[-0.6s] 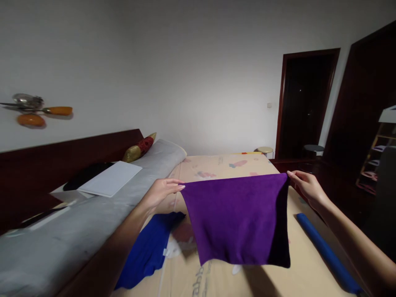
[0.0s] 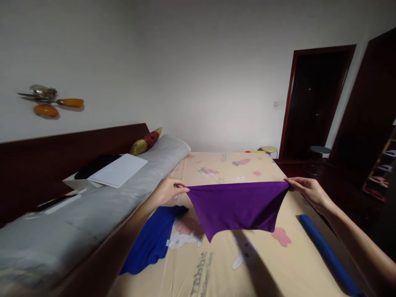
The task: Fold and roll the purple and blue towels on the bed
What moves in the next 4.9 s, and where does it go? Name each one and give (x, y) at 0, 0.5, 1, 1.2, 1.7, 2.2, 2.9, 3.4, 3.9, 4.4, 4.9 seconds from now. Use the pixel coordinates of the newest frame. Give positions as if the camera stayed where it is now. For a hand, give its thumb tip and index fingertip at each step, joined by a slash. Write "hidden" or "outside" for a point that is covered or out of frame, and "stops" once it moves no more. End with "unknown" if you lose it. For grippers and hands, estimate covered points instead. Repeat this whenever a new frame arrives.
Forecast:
purple towel: (238, 207) (237, 222) (237, 205) (240, 235) (243, 249) (242, 252) stops
left hand: (190, 190)/(188, 190) (194, 184)/(191, 186) (196, 213)/(195, 214) (201, 262)/(205, 263) (198, 281)/(206, 282) (223, 273)/(226, 276) (218, 267)/(217, 250) (236, 261)/(240, 244) (222, 256)/(222, 242) (219, 257)/(219, 243) (217, 258)/(219, 245)
right hand: (289, 181)/(285, 181) (279, 178)/(282, 185) (282, 204)/(282, 207) (284, 253)/(285, 260) (292, 282)/(287, 286) (271, 270)/(274, 281) (266, 272)/(267, 255) (240, 264)/(234, 250) (253, 258)/(257, 244) (237, 258)/(239, 244) (245, 243)/(247, 232)

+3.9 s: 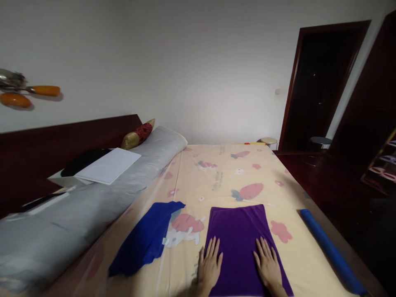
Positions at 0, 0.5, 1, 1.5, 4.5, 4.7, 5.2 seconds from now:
left hand: (220, 254)/(220, 240) (217, 256)/(217, 241) (215, 256)/(217, 242) (233, 238)/(237, 224) unknown
right hand: (253, 255)/(257, 241) (236, 256)/(238, 242) (245, 240)/(246, 229) (245, 241)/(241, 230) (253, 286)/(250, 283) (278, 291)/(274, 287) (290, 281)/(287, 283)

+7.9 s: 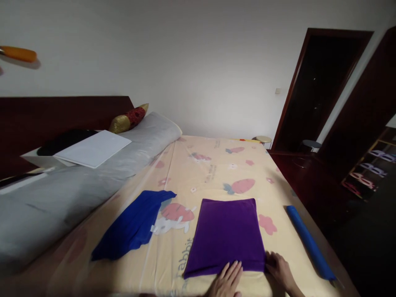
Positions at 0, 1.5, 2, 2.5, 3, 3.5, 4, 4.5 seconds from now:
left hand: (237, 293)/(244, 268) (184, 271)/(188, 271) (186, 265)/(186, 266) (183, 270)/(192, 265) (182, 269)/(191, 266) (181, 277)/(188, 274) (193, 272)/(203, 257) (218, 268)/(219, 261)
right hand: (268, 263)/(266, 258) (267, 275)/(260, 263) (266, 278)/(260, 262) (265, 277)/(260, 262) (263, 268)/(258, 260) (271, 277)/(266, 276) (252, 270)/(247, 258) (233, 267)/(236, 260)

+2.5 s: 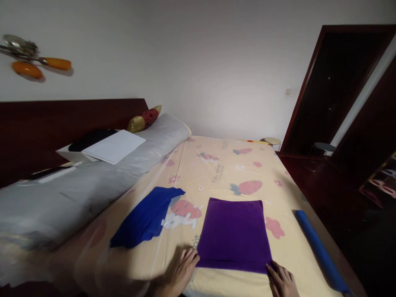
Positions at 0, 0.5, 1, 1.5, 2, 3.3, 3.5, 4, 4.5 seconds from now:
left hand: (190, 265)/(199, 261) (189, 264)/(198, 262) (188, 271)/(195, 269) (199, 268)/(209, 254) (223, 267)/(224, 259) (227, 270)/(235, 254) (212, 266)/(218, 249) (219, 276)/(227, 260) (225, 278)/(233, 261)
right hand: (271, 280)/(266, 265) (269, 271)/(264, 263) (277, 281)/(272, 279) (257, 272)/(252, 259) (238, 267)/(241, 261) (241, 269)/(235, 256) (260, 269)/(254, 255) (250, 274)/(246, 260) (240, 275)/(235, 260)

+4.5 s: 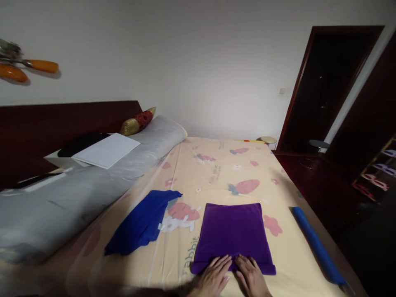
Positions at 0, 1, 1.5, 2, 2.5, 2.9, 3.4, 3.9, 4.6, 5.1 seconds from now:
left hand: (225, 278)/(233, 261) (195, 269)/(206, 257) (196, 265)/(205, 259) (220, 261)/(232, 250) (217, 259)/(230, 248) (209, 254)/(214, 239) (205, 264)/(215, 251) (199, 261)/(210, 253) (202, 253)/(209, 241) (222, 260)/(229, 247)
right hand: (240, 274)/(235, 260) (270, 271)/(264, 255) (268, 265)/(261, 261) (242, 261)/(237, 250) (241, 261)/(236, 249) (259, 255)/(257, 243) (261, 266)/(255, 253) (261, 261)/(257, 257) (261, 260)/(258, 249) (244, 259)/(240, 249)

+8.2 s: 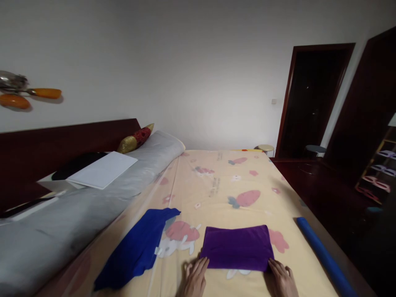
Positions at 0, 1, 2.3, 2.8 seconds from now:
purple towel: (237, 248) (239, 268) (239, 260) (239, 262)
left hand: (199, 275)/(211, 260) (216, 293)/(225, 273) (205, 250)/(207, 249) (205, 245)/(205, 248)
right hand: (274, 275)/(266, 261) (264, 282)/(259, 271) (271, 236)/(271, 239) (272, 236)/(272, 239)

